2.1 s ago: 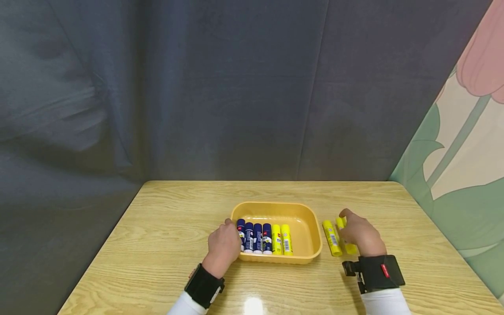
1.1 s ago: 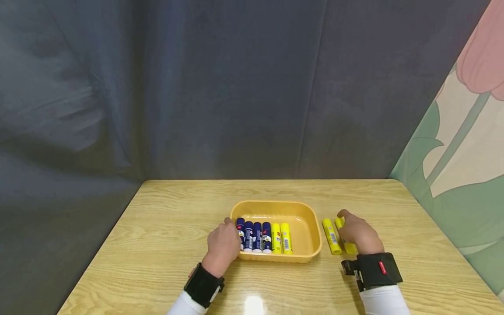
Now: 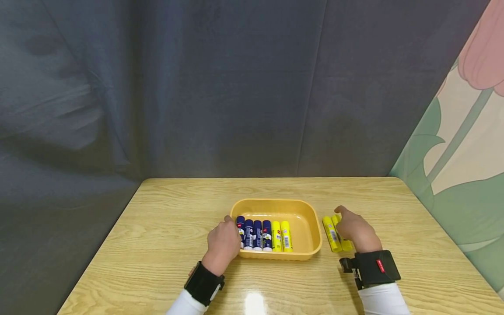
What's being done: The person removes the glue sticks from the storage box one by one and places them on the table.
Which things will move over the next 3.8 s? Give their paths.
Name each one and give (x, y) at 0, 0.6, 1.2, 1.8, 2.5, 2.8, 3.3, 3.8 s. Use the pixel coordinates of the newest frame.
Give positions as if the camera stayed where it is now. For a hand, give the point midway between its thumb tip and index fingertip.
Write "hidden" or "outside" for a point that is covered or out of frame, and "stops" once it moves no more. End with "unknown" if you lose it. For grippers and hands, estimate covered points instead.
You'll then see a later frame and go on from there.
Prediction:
right hand: (345, 220) (348, 218) (349, 216) (349, 207) (325, 209) (307, 216) (300, 223) (296, 233)

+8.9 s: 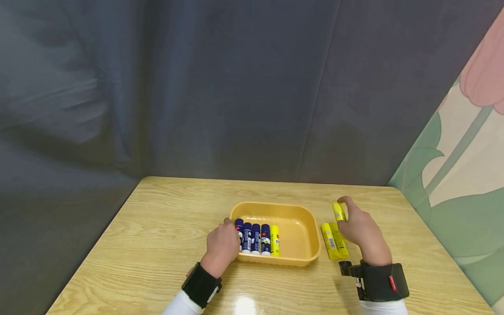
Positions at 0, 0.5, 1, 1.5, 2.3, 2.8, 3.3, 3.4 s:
yellow glue stick: (342, 220) (351, 234) (351, 239) (350, 240) (349, 239) (348, 240) (350, 243) hidden
right hand: (346, 212) (354, 224) (354, 228) (353, 230) (353, 228) (357, 228) (352, 218) (340, 213)

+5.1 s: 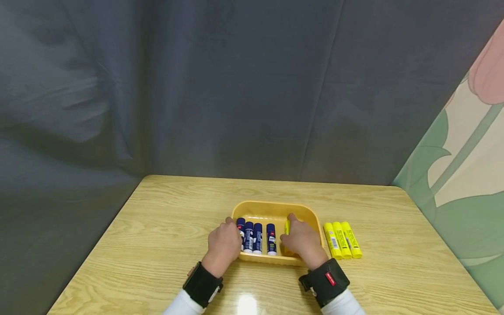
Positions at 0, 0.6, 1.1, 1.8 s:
yellow glue stick: (287, 231) (292, 224) (296, 221) (308, 217)
right hand: (291, 226) (295, 220) (297, 216) (310, 210)

